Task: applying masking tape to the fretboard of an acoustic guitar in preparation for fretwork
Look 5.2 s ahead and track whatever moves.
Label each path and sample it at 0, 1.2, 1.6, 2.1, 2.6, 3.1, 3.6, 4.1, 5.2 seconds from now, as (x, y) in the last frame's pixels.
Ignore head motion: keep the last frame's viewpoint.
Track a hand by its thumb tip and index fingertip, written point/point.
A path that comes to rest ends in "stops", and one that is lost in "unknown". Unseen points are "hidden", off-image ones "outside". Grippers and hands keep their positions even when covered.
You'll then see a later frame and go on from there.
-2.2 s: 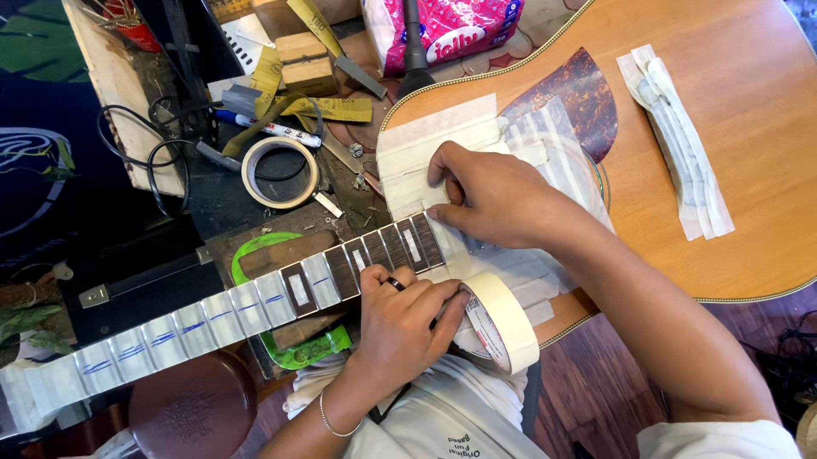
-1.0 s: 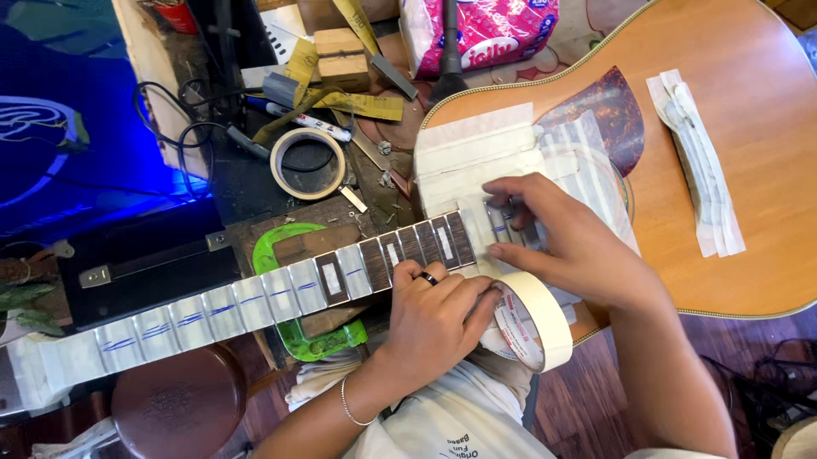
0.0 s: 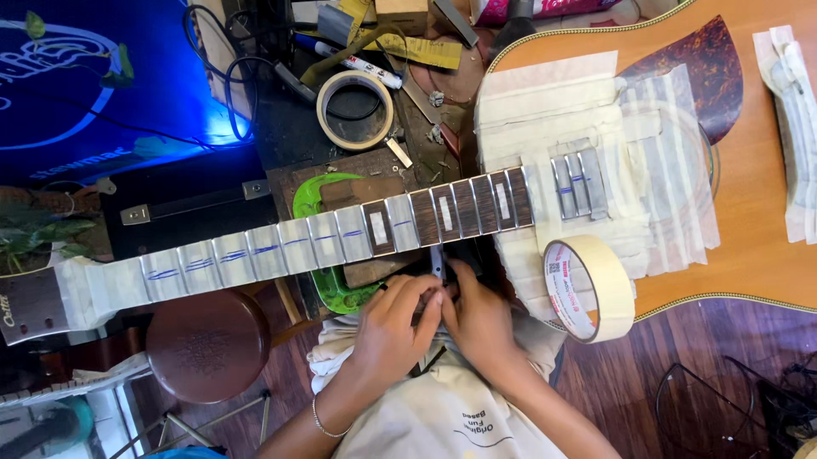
cream masking tape roll with printed core: (588, 289) (588, 289) (588, 289) (588, 289) (588, 289) (588, 295) (584, 314) (593, 316) (615, 308)
snap-off utility knife blade: (437, 265) hidden (460, 286) (496, 373) (591, 375) (616, 217) (581, 226) (564, 225) (574, 229)
left hand: (435, 296)/(437, 287) (455, 294)/(447, 249) (453, 308)/(440, 260) (460, 345)/(459, 332) (534, 342)/(539, 358) (558, 278)/(552, 241) (551, 279)/(547, 261) (555, 274)/(556, 260) (575, 271)/(573, 255)
right hand: (441, 293)/(450, 263) (441, 278)/(451, 266) (468, 306)/(469, 304) (532, 406)/(538, 403) (624, 414)/(578, 356) (655, 226)/(631, 205) (611, 231)/(583, 217) (600, 233)/(569, 218) (609, 234)/(579, 223)

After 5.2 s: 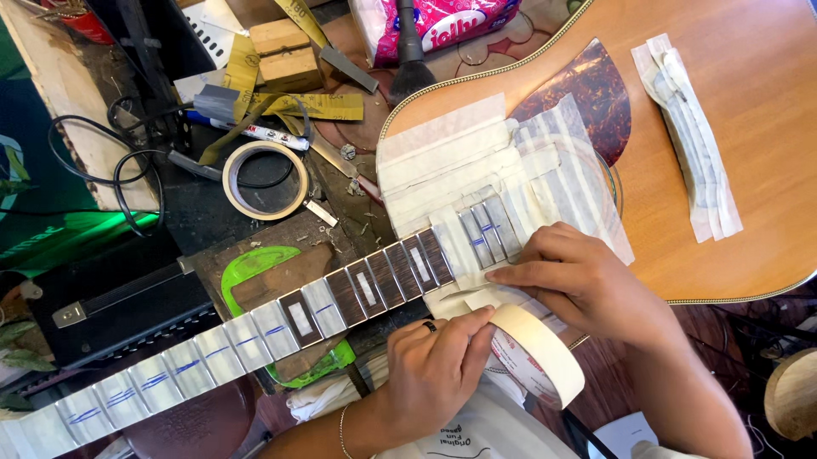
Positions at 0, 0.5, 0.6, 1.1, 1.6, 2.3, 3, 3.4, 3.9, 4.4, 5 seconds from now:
cream masking tape roll with printed core: (534, 357) (482, 343) (469, 328) (445, 179) (497, 146) (504, 143) stops
snap-off utility knife blade: (485, 282) (527, 262) (524, 260) (553, 250) (533, 278) (531, 254) (531, 257) (529, 258) (525, 257) (495, 263) (455, 259)
left hand: (491, 328)/(487, 311) (464, 348)/(454, 329) (442, 320)/(438, 304) (412, 137)/(391, 121) (475, 116)/(446, 113) (455, 283)/(467, 163) (433, 232)/(467, 146) (425, 219)/(463, 136) (435, 218)/(459, 202) (444, 211)/(466, 197) (444, 212)/(456, 190)
right hand: (518, 281)/(490, 274) (554, 279)/(555, 250) (546, 276)/(543, 257) (570, 268)/(555, 256) (521, 309)/(538, 274) (522, 285)/(496, 262) (499, 288)/(491, 261) (484, 284)/(490, 259) (470, 283)/(488, 245) (514, 306)/(509, 275) (461, 292)/(462, 262)

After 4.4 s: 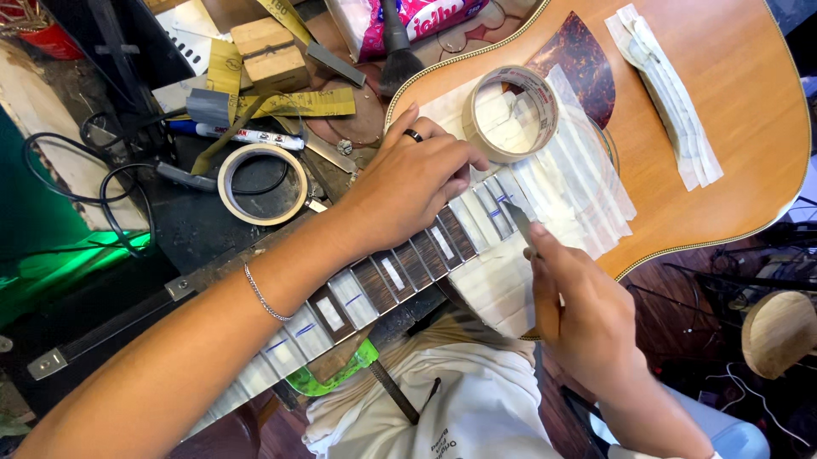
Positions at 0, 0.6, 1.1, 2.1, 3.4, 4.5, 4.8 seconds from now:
snap-off utility knife blade: (522, 226) (485, 227) (470, 228) (496, 268) (472, 228) (504, 280) (505, 280)
right hand: (545, 265)/(541, 233) (494, 259)/(493, 228) (480, 266)/(477, 229) (518, 313)/(500, 274) (486, 266)/(477, 232) (515, 323)/(506, 289) (517, 320)/(511, 289)

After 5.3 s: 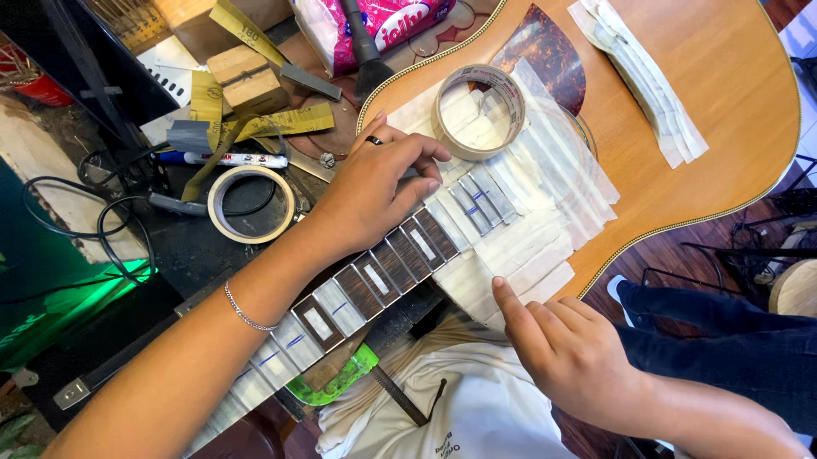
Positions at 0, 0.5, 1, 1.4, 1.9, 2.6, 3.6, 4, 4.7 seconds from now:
snap-off utility knife blade: (493, 273) (535, 268) (548, 282) (542, 285) (521, 273) (500, 268) (500, 272) stops
narrow strip of masking tape: (451, 223) (451, 223) (458, 231) (464, 237) (472, 245) (470, 248) hidden hidden (473, 249)
left hand: (436, 182)/(446, 161) (458, 199)/(463, 178) (472, 236)/(480, 234) (478, 234)/(480, 231) (492, 221)/(493, 221) (486, 232)/(487, 231) (489, 238)/(495, 232) (480, 241)/(482, 237) (486, 238)/(484, 237)
right hand: (512, 314)/(495, 281) (553, 297)/(549, 273) (566, 301)/(567, 283) (558, 304)/(559, 284) (543, 293)/(533, 276) (517, 300)/(501, 272) (520, 305)/(506, 276) (532, 308)/(508, 277) (542, 314)/(511, 281)

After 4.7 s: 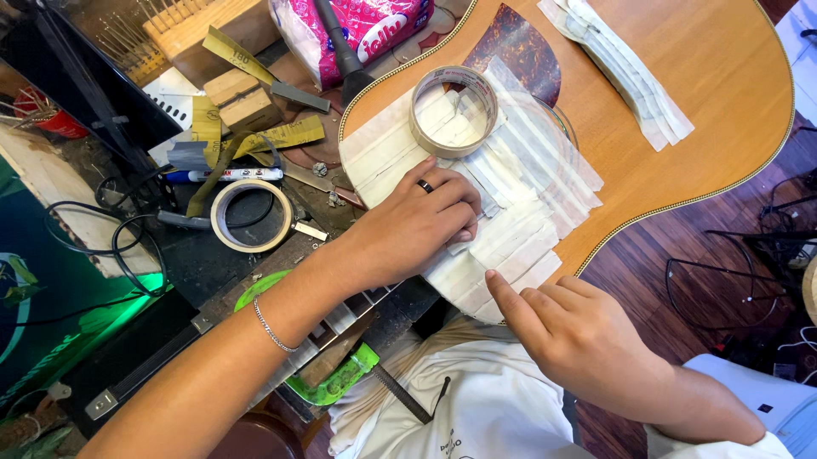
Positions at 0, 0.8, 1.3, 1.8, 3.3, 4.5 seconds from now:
snap-off utility knife blade: (484, 268) (483, 267) (516, 271) (489, 276) (492, 277) (488, 250)
narrow strip of masking tape: (457, 246) (455, 245) (452, 237) (440, 194) (377, 134) (387, 155)
left hand: (467, 234)/(465, 233) (470, 231)/(465, 231) (466, 218)/(464, 227) (442, 176)/(450, 186) (376, 117)/(381, 92) (390, 138)/(390, 115)
right hand: (523, 304)/(490, 274) (520, 306)/(491, 275) (540, 290)/(528, 267) (506, 268)/(493, 246) (443, 214)/(417, 199) (496, 260)/(488, 237)

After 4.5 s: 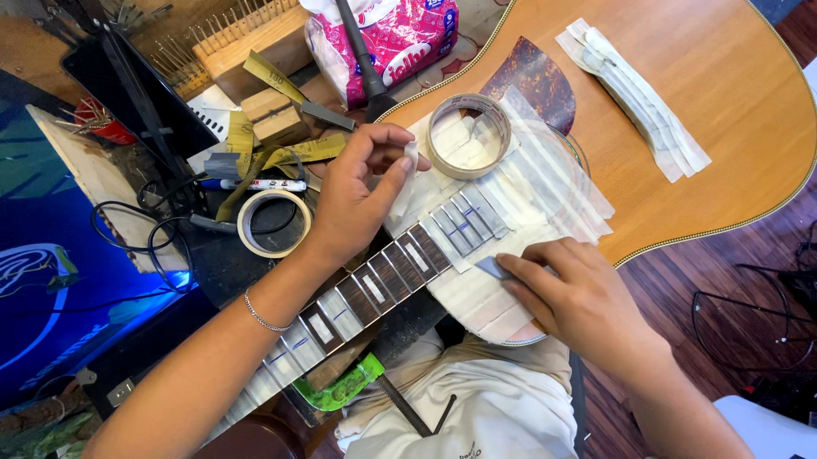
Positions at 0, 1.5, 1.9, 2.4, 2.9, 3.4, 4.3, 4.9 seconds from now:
snap-off utility knife blade: (500, 272) (541, 277) stops
narrow strip of masking tape: (406, 176) (443, 256) (432, 246) stops
left hand: (410, 160)/(412, 139) (440, 255)/(430, 223) (415, 220)/(403, 204) (413, 228)/(403, 208) (413, 228)/(409, 205) (409, 214)/(411, 197) stops
right hand: (507, 281)/(500, 259) (450, 282)/(458, 304) (454, 273)/(459, 292) (441, 270)/(469, 294) (454, 285)/(459, 260) (460, 287)/(452, 271) (452, 278)/(461, 280) (458, 276)/(465, 284)

